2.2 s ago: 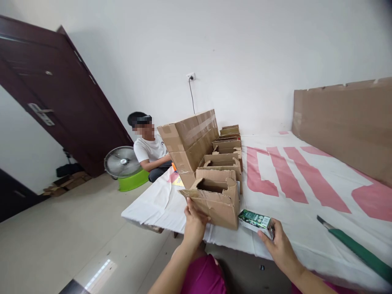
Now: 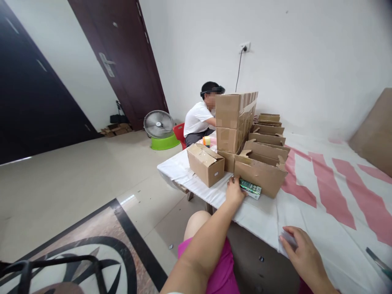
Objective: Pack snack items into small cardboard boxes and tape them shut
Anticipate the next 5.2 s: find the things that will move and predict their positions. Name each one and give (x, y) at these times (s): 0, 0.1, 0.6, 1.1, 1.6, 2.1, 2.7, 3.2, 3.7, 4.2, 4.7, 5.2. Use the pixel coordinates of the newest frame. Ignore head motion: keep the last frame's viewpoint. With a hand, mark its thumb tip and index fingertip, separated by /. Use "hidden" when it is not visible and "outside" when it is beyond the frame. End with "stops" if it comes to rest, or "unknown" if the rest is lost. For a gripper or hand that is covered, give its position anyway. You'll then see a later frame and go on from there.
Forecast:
small taped cardboard box: (206, 164) (206, 164) (208, 161) (202, 170) (259, 216) (299, 234) (331, 239) (331, 237) (317, 237) (327, 243) (326, 239) (331, 243)
green utility knife: (381, 264) (381, 264) (381, 264) (381, 264) (381, 264) (381, 264) (381, 264) outside (337, 226) (383, 252) outside outside
left hand: (246, 195)/(239, 177) (248, 195)/(241, 177) (228, 168)/(221, 159) (196, 180)/(193, 170) (246, 238)/(243, 219) (289, 269)/(300, 254) (284, 226)/(284, 207) (285, 229)/(285, 207) (287, 229)/(285, 208) (295, 235)/(297, 216) (295, 232)/(297, 213) (294, 233)/(300, 216)
right hand: (282, 237)/(284, 231) (282, 237)/(284, 231) (283, 237)/(283, 233) (285, 238)/(283, 239) (276, 289)/(294, 239) (292, 267)/(329, 237) outside/(377, 271) outside (351, 235)/(335, 221) outside/(377, 242) outside outside

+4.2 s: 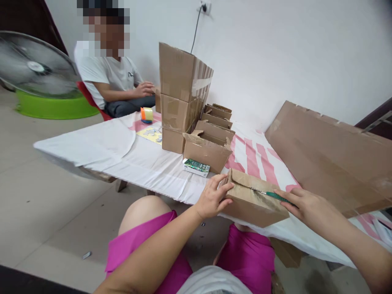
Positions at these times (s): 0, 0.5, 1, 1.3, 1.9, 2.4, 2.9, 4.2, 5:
green utility knife: (276, 196) (303, 199) (286, 221) (296, 226) stops
right hand: (281, 202)/(272, 192) (304, 204)/(295, 191) (281, 217)/(281, 215) (293, 192)/(289, 186) (265, 188)/(260, 188) (282, 188)/(278, 186) (268, 191)/(266, 186) (281, 203)/(282, 206) unknown

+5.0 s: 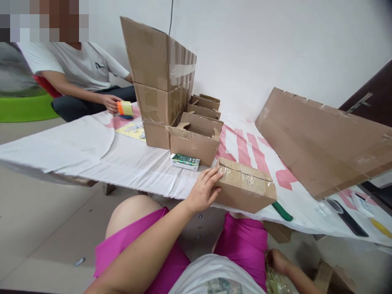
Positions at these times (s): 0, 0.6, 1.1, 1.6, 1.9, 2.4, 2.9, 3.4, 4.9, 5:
small taped cardboard box: (244, 187) (245, 187) (244, 187) (225, 191) (222, 184) (222, 184) (223, 184) (227, 185) stops
left hand: (218, 188)/(224, 173) (218, 188)/(223, 174) (220, 188)/(213, 165) (197, 166)/(189, 155) (193, 165)/(186, 156) (193, 165)/(186, 159) (195, 166)/(187, 160) (202, 170)/(195, 163) stops

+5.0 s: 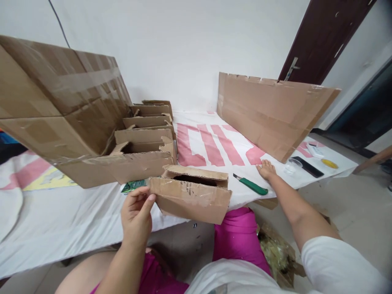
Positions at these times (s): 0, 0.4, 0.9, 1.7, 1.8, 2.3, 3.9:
small green drink carton: (134, 187) (134, 187) (134, 187) (134, 187) (134, 187) (134, 187) (141, 191)
small taped cardboard box: (193, 196) (194, 197) (203, 194) (203, 193) (203, 192) (203, 193) (210, 185)
colorful snack bag: hidden hidden hidden hidden hidden (195, 189) (240, 175)
left hand: (154, 194)/(147, 190) (146, 196)/(146, 188) (143, 201)/(170, 187) (174, 207)/(173, 196) (174, 207)/(173, 195) (182, 226)/(165, 177) (149, 193)/(140, 181)
right hand: (257, 164)/(263, 160) (257, 162)/(259, 160) (237, 187)/(230, 177) (196, 204)/(210, 205) (196, 205)/(210, 205) (198, 196)/(203, 201) (232, 195)/(229, 194)

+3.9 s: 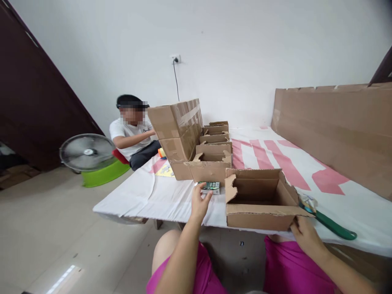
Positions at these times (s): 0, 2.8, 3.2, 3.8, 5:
small green drink carton: (210, 188) (217, 160) hidden hidden hidden
small taped cardboard box: (263, 201) (259, 197) (232, 178) (215, 166) (216, 164)
colorful snack bag: (307, 203) (307, 203) (307, 203) (307, 203) (291, 182)
left hand: (214, 192)/(208, 181) (229, 227)/(223, 183) unknown
right hand: (291, 220)/(287, 218) (281, 227)/(277, 225) (282, 224)/(275, 213) (282, 224)/(274, 216) (295, 188)/(289, 180)

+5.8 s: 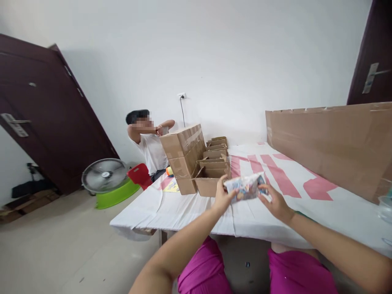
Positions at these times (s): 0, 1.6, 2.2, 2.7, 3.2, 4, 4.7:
colorful snack bag: (246, 187) (212, 196) (211, 197) (211, 197) (212, 196) (214, 197) (210, 197)
left hand: (238, 189)/(227, 177) (206, 201)/(201, 194) (202, 204)/(201, 196) (203, 203)/(201, 196) (203, 203)/(201, 199) (203, 206)/(200, 199) (201, 220)/(196, 212)
right hand: (260, 195)/(258, 189) (226, 204)/(226, 191) (227, 204)/(226, 197) (227, 205)/(225, 200) (227, 205)/(226, 201) (229, 207)/(227, 202) (234, 241)/(231, 219)

